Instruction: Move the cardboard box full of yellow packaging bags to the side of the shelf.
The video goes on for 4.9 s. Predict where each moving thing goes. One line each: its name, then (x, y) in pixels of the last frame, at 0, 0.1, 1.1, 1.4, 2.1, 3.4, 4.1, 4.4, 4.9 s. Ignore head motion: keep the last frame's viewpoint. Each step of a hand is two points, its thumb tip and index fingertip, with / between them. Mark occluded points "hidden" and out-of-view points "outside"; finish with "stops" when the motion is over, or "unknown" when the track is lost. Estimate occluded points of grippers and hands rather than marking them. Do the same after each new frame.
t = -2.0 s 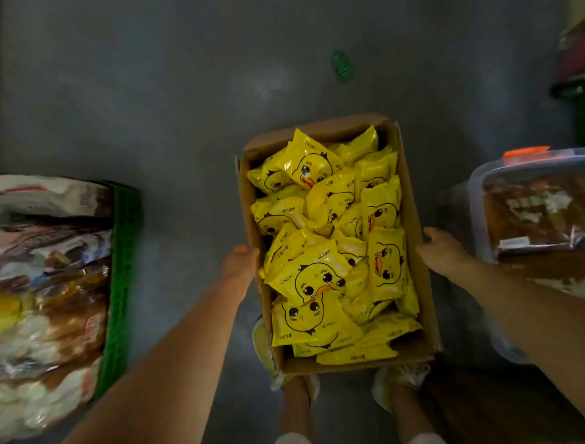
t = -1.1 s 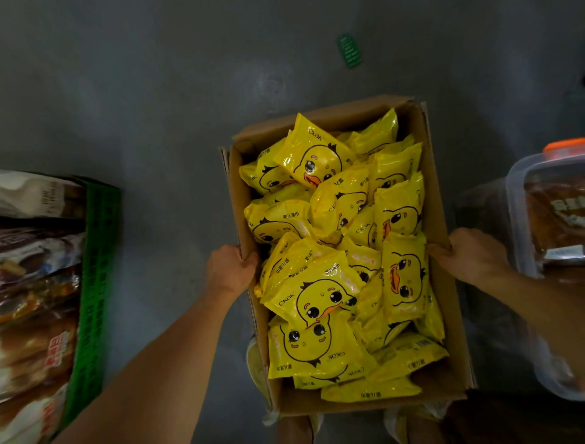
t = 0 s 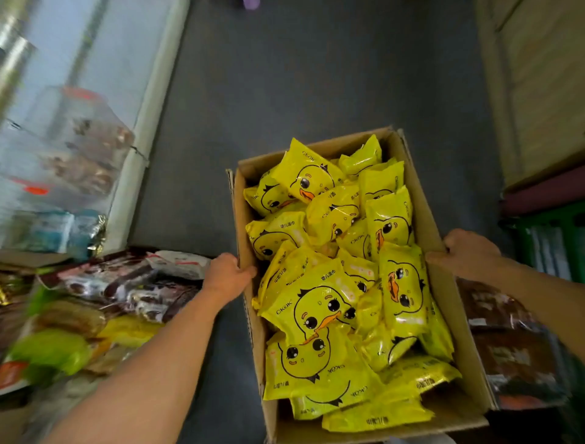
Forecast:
cardboard box of yellow bags: (352, 288) (341, 272) outside outside outside outside stops
yellow duck bag: (309, 307) (309, 307) (309, 307) (309, 307) (309, 307) (309, 307) (309, 307) outside outside
left hand: (255, 268)/(242, 279) (238, 249)/(224, 258) outside outside outside outside outside outside outside
right hand: (423, 254)/(449, 260) (419, 233)/(446, 239) outside outside outside outside outside outside outside

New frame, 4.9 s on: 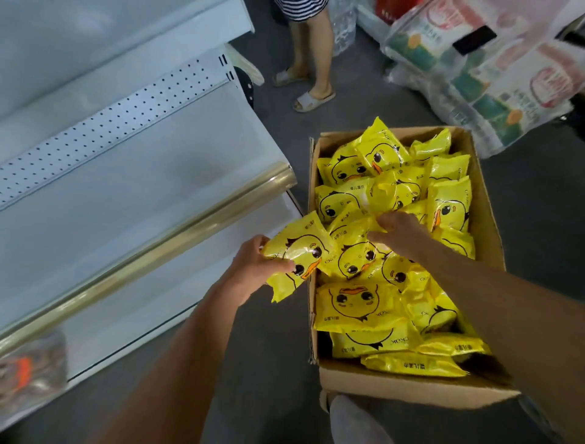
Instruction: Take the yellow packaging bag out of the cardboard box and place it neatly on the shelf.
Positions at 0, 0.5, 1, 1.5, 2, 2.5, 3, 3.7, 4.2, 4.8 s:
yellow duck bag: (297, 255) (178, 325) outside outside outside outside outside outside outside outside
yellow duck bag: (356, 249) (300, 300) outside outside outside outside outside outside outside outside
left hand: (298, 273)/(279, 254) (157, 319)/(169, 310) outside outside outside outside outside outside outside outside
right hand: (366, 234)/(370, 232) (317, 267)/(339, 238) outside outside outside outside outside outside outside outside

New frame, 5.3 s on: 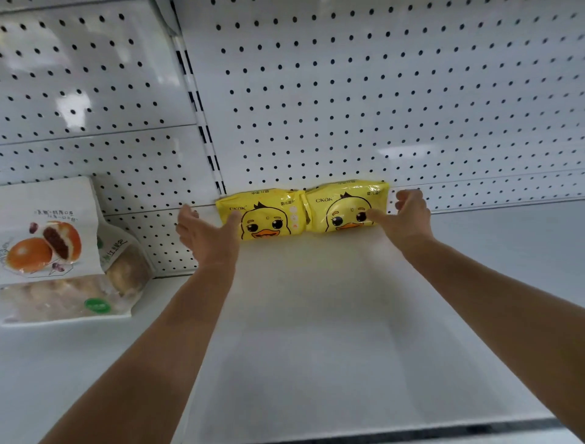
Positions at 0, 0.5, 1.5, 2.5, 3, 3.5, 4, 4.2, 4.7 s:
left hand: (238, 212)/(191, 208) (437, 263)/(430, 257) outside outside outside outside unknown
right hand: (366, 212)/(396, 198) (580, 272)/(560, 280) unknown

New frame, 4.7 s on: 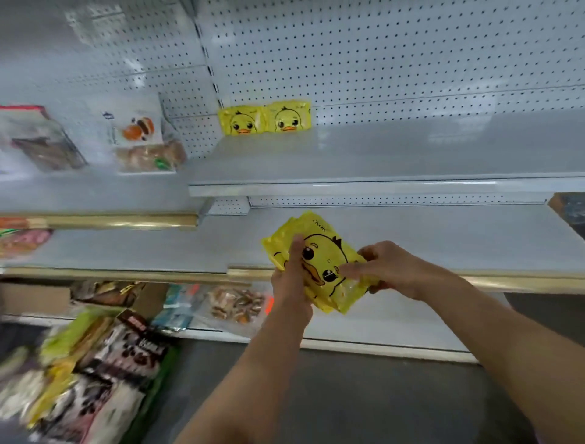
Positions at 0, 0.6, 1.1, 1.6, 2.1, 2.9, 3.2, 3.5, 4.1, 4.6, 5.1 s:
yellow duck bag: (282, 249) (204, 204) (195, 148) (196, 137) (204, 137) (239, 127) (276, 128) (282, 122) stops
yellow duck bag: (327, 261) (247, 189) (252, 134) (243, 128) (241, 124) (236, 124) stops
left hand: (306, 238)/(308, 250) (213, 188)/(214, 196) (190, 136)/(189, 144) (197, 129)/(193, 135) (199, 126)/(204, 131) (230, 117)/(230, 117) (252, 126)/(251, 126) (262, 119)/(263, 118) (264, 122)/(266, 118) (340, 124)/(342, 119) outside
right hand: (340, 272)/(348, 274) (253, 188)/(257, 189) (255, 134)/(262, 131) (241, 124)/(255, 117) (242, 120)/(257, 109) (247, 125)/(253, 125) (286, 125)/(289, 118) (289, 118)/(293, 109) (298, 118)/(315, 112) (371, 129)/(372, 125) outside

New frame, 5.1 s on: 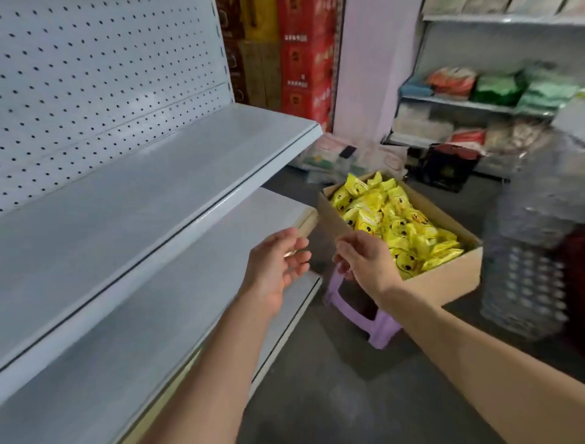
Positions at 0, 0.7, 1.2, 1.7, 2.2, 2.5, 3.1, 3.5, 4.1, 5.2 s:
yellow duck bag: (367, 222) (367, 222) (367, 231) (375, 229) (364, 219) (349, 219) (216, 347) outside outside outside
yellow duck bag: (397, 233) (397, 233) (397, 233) (401, 233) (398, 199) (376, 199) (252, 297) outside outside outside
left hand: (298, 234)/(298, 232) (374, 212)/(366, 212) (370, 227)/(359, 225) (376, 220)/(373, 220) (352, 202)/(360, 208) (351, 193)/(345, 207) (192, 314)/(201, 319) outside unknown
right hand: (342, 246)/(337, 247) (418, 225)/(410, 227) (397, 208)/(394, 209) (394, 217)/(396, 220) (408, 177)/(409, 179) (387, 174)/(386, 176) (258, 250)/(251, 269) outside outside outside

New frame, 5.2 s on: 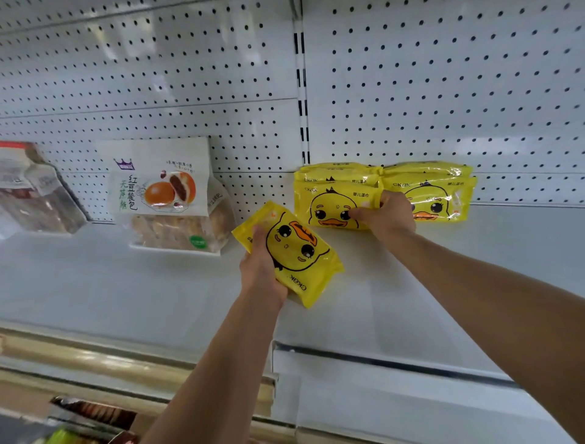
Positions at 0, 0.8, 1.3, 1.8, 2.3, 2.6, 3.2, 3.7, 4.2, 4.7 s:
yellow duck bag: (291, 252) (387, 261) (445, 214) (433, 206) (430, 206) (430, 206) hidden hidden hidden hidden
left hand: (263, 223)/(275, 233) (394, 223)/(395, 231) (422, 205)/(405, 184) (410, 196)/(399, 176) (492, 225)/(475, 216) outside unknown
right hand: (347, 210)/(371, 214) (388, 223)/(404, 226) (466, 222)/(469, 222) (454, 212)/(466, 216) (562, 235)/(562, 237) outside unknown

